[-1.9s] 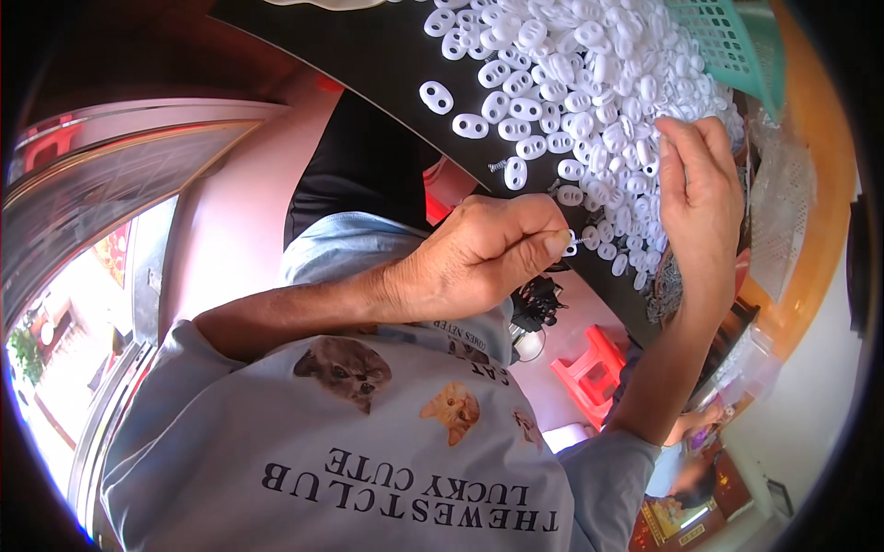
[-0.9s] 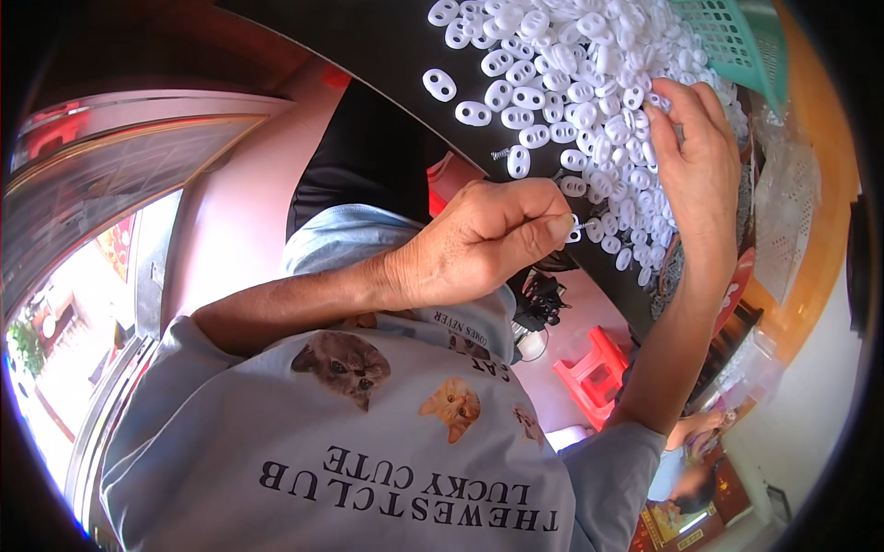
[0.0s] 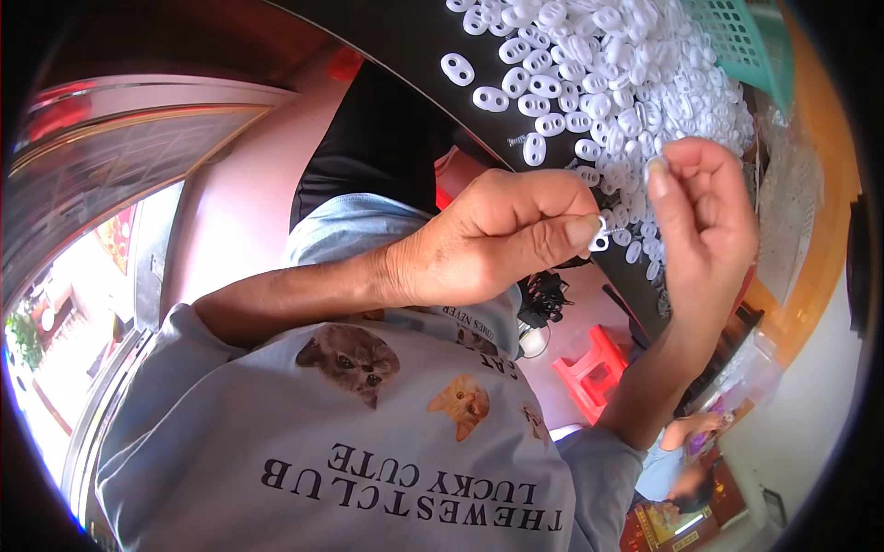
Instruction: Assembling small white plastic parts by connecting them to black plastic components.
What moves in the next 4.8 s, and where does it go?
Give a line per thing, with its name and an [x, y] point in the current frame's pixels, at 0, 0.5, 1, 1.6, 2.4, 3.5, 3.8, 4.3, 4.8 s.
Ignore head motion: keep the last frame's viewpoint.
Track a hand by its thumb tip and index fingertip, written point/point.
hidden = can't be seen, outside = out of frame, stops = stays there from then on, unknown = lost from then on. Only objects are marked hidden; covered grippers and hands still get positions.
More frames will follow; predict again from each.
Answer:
white plastic cord-lock insert: [598, 233] [599, 230] [577, 270] [585, 286] [567, 260] [559, 255] stops
white oval two-hole cord-lock shell: [652, 170] [605, 244] [605, 263] [594, 243] [608, 237] [593, 241] [588, 240] [576, 244] [565, 248]
left hand: [590, 236]/[582, 253] [581, 208]/[590, 248] [561, 256]/[562, 280] [580, 288]/[572, 297] [558, 258]/[553, 276] [546, 255]/[538, 267] [545, 253]/[537, 265] [550, 255]/[541, 268] [545, 248]/[542, 268]
right hand: [656, 163]/[664, 162] [606, 244]/[612, 214] [623, 252]/[606, 256] [597, 260]/[594, 255] [626, 233]/[602, 220] [603, 240]/[594, 249] [602, 235]/[592, 248] [582, 237]/[581, 256] [534, 255]/[574, 254]

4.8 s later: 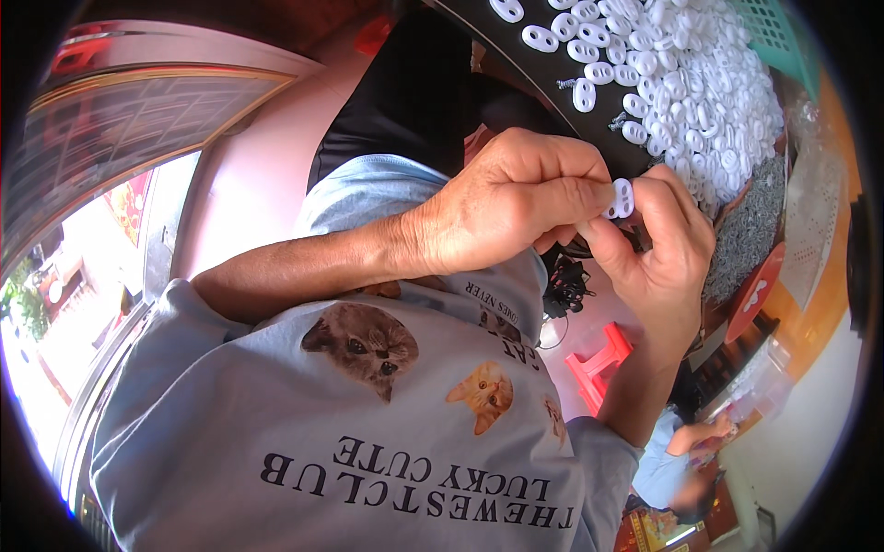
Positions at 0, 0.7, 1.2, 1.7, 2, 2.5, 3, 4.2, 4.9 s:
white plastic cord-lock insert: [610, 206] [600, 239] hidden hidden hidden hidden hidden hidden hidden
white oval two-hole cord-lock shell: [623, 197] [611, 232] [612, 230] [616, 235] [619, 238] [624, 243] [631, 270] hidden hidden
left hand: [605, 192]/[598, 218] [599, 219]/[586, 239] [607, 216]/[576, 234] [597, 225]/[596, 250] [573, 239]/[592, 237] [616, 232]/[597, 257] [638, 261]/[608, 279] [671, 280]/[693, 274] [668, 276]/[689, 275]
right hand: [588, 205]/[630, 207] [586, 231]/[624, 226] [584, 240]/[615, 228] [580, 224]/[614, 224] [575, 230]/[605, 232] [583, 242]/[621, 226] [643, 261]/[634, 258] [680, 287]/[695, 279] [667, 293]/[691, 274]

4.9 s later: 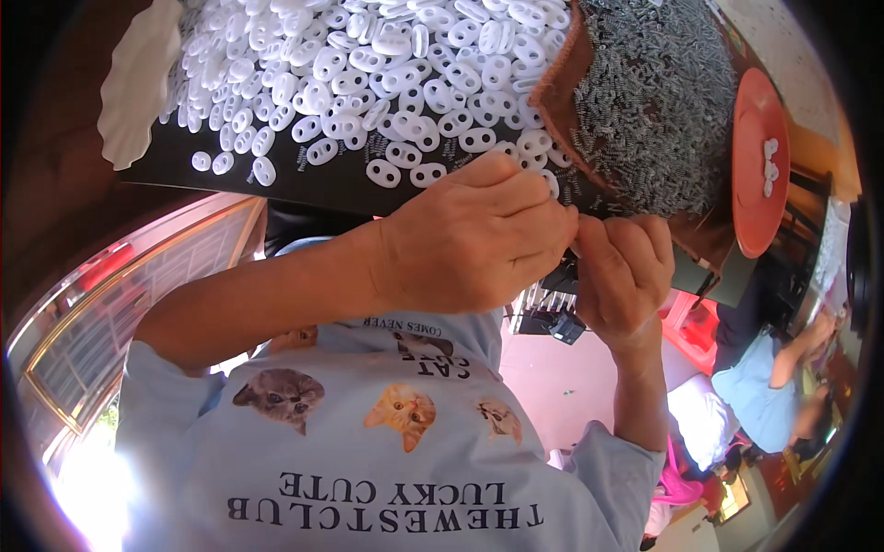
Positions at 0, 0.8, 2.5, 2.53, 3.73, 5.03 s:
left hand: [539, 241]/[567, 224] [534, 261]/[547, 249] [555, 180]/[566, 162] [555, 180]/[566, 161] [635, 78]/[605, 97] [389, 194]/[397, 164]
right hand: [581, 254]/[584, 217] [595, 242]/[587, 213] [608, 165]/[600, 142] [609, 165]/[601, 142] [636, 104]/[640, 90] [422, 10]/outside

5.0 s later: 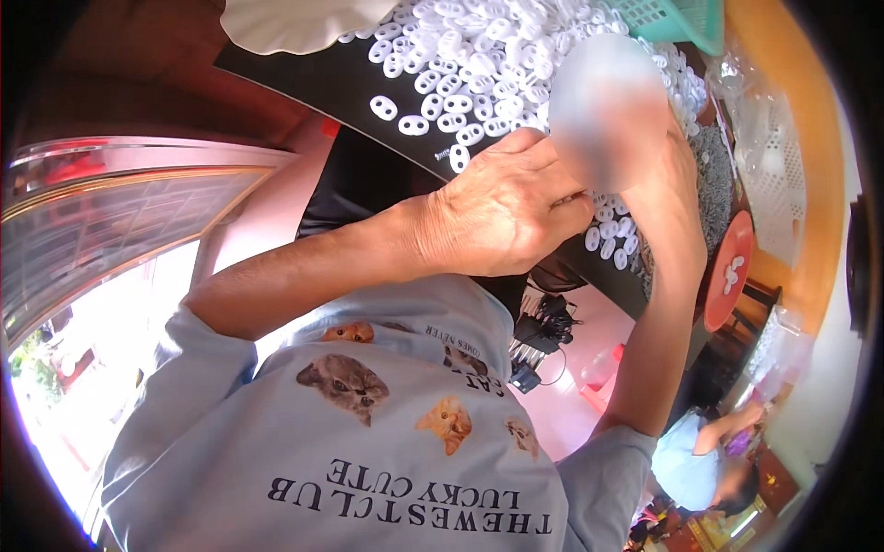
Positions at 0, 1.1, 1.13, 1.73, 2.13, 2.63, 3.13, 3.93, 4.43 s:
white plastic cord-lock insert: hidden hidden hidden hidden hidden [553, 297] [550, 279] [547, 288] [548, 269]
left hand: [546, 228]/[575, 213] [543, 236]/[562, 209] [543, 236]/[562, 209] [534, 264]/[542, 231] [517, 259]/[508, 244] [548, 281]/[520, 289] [540, 284]/[531, 288] [535, 286]/[524, 291] [539, 273]/[537, 279]
right hand: [617, 127]/[610, 101] [590, 70]/[586, 52] [589, 69]/[587, 54] [581, 188]/[586, 192] [541, 243]/[545, 251] [561, 280]/[566, 284] [559, 279]/[563, 285] [685, 212]/[689, 212] [690, 218]/[690, 219]

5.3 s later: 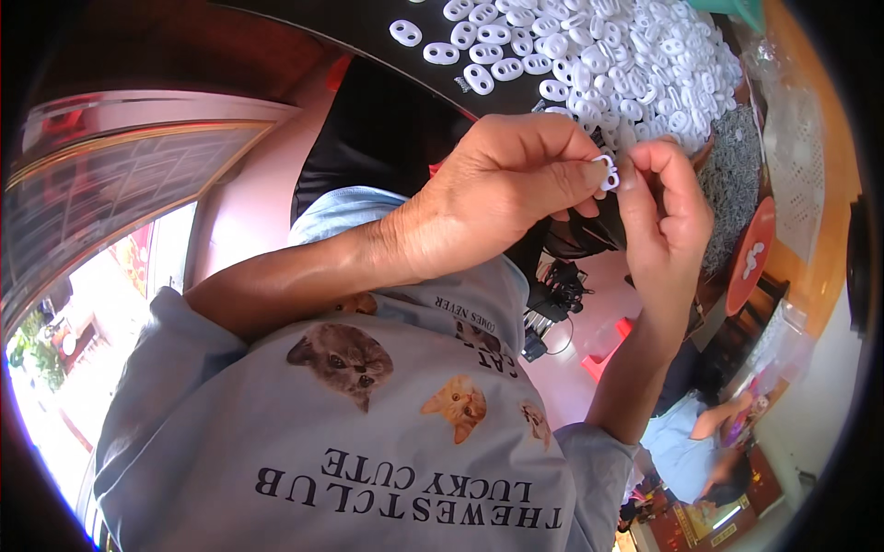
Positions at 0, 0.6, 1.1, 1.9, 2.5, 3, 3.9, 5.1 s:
white plastic cord-lock insert: [606, 172] [617, 162] [600, 168] [574, 175] [563, 184] [557, 196] [536, 179] [532, 172]
small metal spring: hidden [631, 162] [614, 164] [593, 173] [577, 179] [569, 178] [554, 175] [547, 169]
left hand: [597, 168]/[606, 182] [602, 158]/[614, 172] [590, 171]/[598, 181] [568, 176]/[569, 195] [553, 183]/[558, 204] [549, 193]/[551, 216] [530, 176]/[536, 195] [515, 172]/[535, 180]
right hand: [626, 167]/[632, 166] [643, 156]/[650, 158] [625, 151]/[623, 161] [589, 153]/[603, 181] [587, 172]/[590, 183] [573, 181]/[581, 197] [591, 157]/[591, 156] [560, 109]/[561, 85]

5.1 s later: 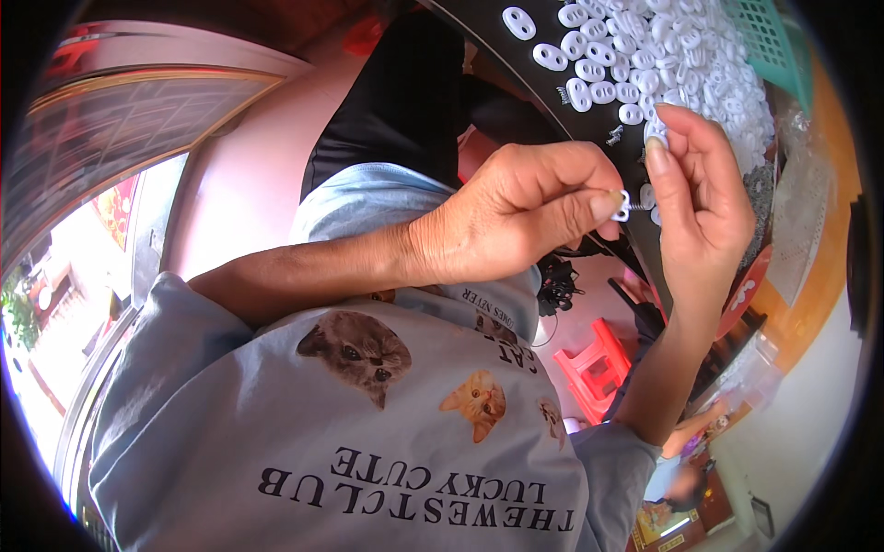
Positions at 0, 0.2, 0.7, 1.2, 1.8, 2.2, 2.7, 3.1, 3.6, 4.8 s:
white plastic cord-lock insert: [622, 206] [640, 205] [631, 222] [623, 237] [616, 234] [621, 218] [620, 203] [611, 222] [606, 238] hidden
small metal spring: [637, 207] [656, 205] [646, 223] [635, 239] [628, 235] hidden hidden hidden hidden hidden
white oval two-hole cord-lock shell: [655, 134] [647, 167] [670, 215] [650, 231] [642, 230] [636, 220] [634, 200] [626, 216] [617, 231] [605, 215]
left hand: [611, 204]/[618, 211] [626, 210]/[635, 215] [619, 225]/[623, 229] [605, 235]/[608, 246] [601, 231]/[599, 241] [612, 222]/[607, 225] [616, 203]/[610, 218] [612, 198]/[604, 222] [619, 214]/[599, 237] [593, 208]/[584, 225]
right hand: [650, 149]/[657, 128] [657, 166]/[651, 148] [676, 212]/[666, 214] [659, 226]/[655, 232] [651, 227]/[649, 232] [645, 219]/[635, 222] [628, 205]/[637, 202] [600, 221]/[627, 203] [597, 237]/[625, 217] [585, 233]/[586, 242]

